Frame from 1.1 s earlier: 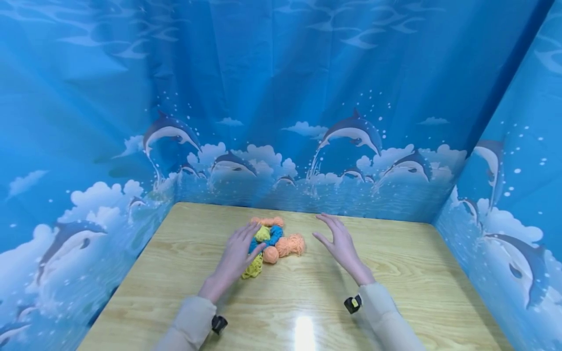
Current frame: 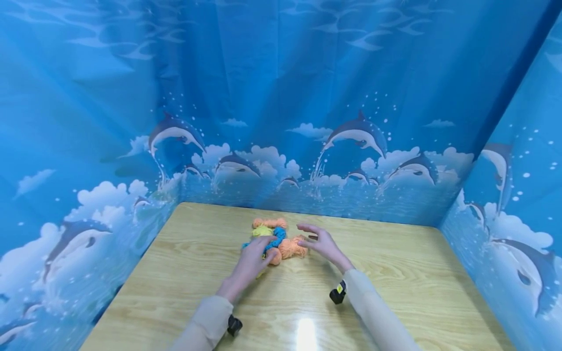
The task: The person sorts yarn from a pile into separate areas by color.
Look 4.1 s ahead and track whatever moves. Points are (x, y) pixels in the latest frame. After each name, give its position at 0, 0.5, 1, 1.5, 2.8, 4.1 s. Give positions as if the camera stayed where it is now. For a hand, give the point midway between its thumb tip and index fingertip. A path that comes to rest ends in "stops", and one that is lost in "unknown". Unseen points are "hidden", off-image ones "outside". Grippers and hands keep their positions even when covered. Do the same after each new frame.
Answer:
thick orange yarn bundle: (293, 247) (293, 247) (294, 246) (295, 247) (327, 242) (368, 243)
right hand: (297, 233) (292, 242) (290, 246) (293, 248) (327, 243) (368, 243)

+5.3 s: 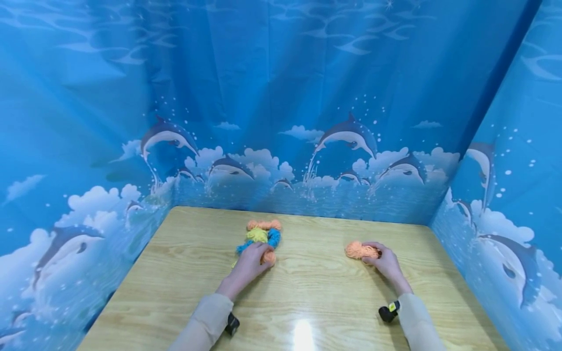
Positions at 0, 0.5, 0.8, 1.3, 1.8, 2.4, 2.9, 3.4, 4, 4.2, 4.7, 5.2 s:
small orange yarn ball: (270, 257) (269, 257) (270, 257) (273, 257) (280, 254) (298, 253) (313, 253) (331, 256) (348, 258) stops
left hand: (272, 256) (273, 257) (273, 258) (277, 256) (285, 255) (301, 255) (317, 254) (334, 257) (351, 260) stops

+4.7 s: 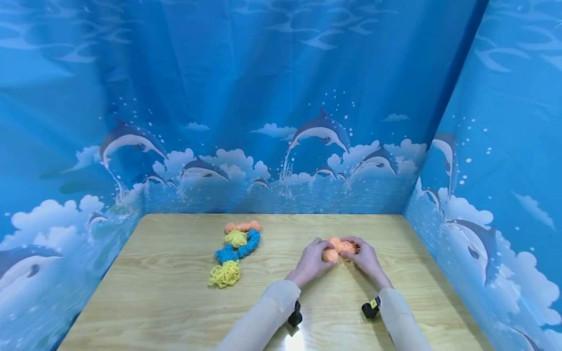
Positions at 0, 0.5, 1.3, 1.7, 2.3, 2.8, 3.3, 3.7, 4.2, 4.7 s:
left hand: (333, 256) (334, 256) (334, 255) (323, 250) (311, 247) (299, 245) (278, 243) (261, 242) (243, 250) (235, 262)
right hand: (342, 246) (342, 247) (348, 245) (349, 240) (337, 238) (324, 234) (306, 232) (296, 228) (284, 220) (273, 215)

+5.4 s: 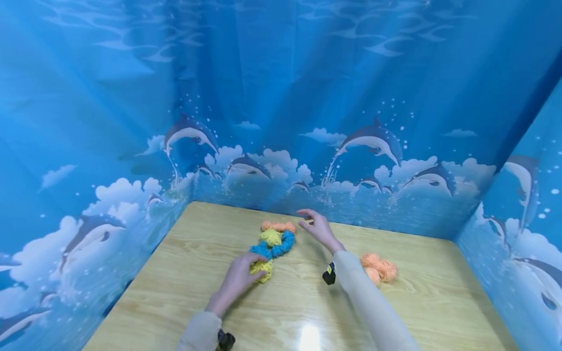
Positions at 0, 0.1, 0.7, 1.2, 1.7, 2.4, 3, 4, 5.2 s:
slim twisted orange yarn skein: (278, 226) (278, 226) (278, 226) (278, 227) (281, 226) (284, 224) (291, 226) (307, 229) (345, 246)
right hand: (297, 217) (295, 217) (286, 221) (284, 225) (288, 225) (291, 224) (298, 227) (314, 231) (354, 249)

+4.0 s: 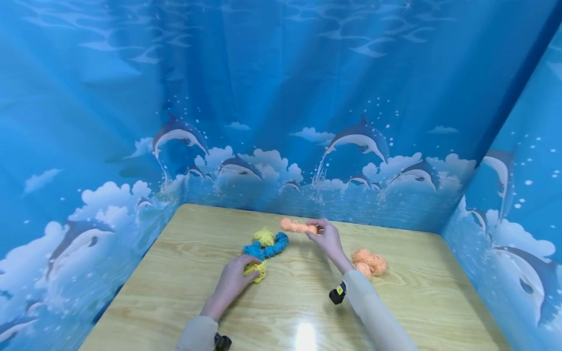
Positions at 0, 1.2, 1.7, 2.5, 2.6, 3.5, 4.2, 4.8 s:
slim twisted orange yarn skein: (299, 227) (337, 243) (348, 256) (356, 273) (358, 275) (361, 283) stops
right hand: (306, 229) (345, 245) (357, 258) (365, 275) (366, 278) (369, 285) stops

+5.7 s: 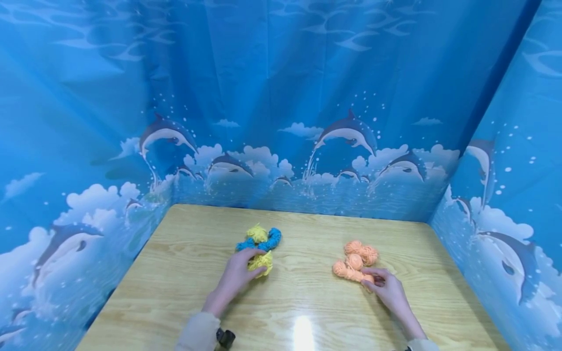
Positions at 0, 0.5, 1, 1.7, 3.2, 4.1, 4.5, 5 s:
loose yellow yarn bundle: (260, 263) (275, 260) (296, 263) (307, 280) stops
left hand: (265, 261) (280, 259) (301, 262) (311, 281) (287, 255) (265, 247) (252, 246) (250, 248)
right hand: (363, 277) (363, 277) (363, 277) (363, 277) (352, 255) (322, 241) (308, 233) (285, 222)

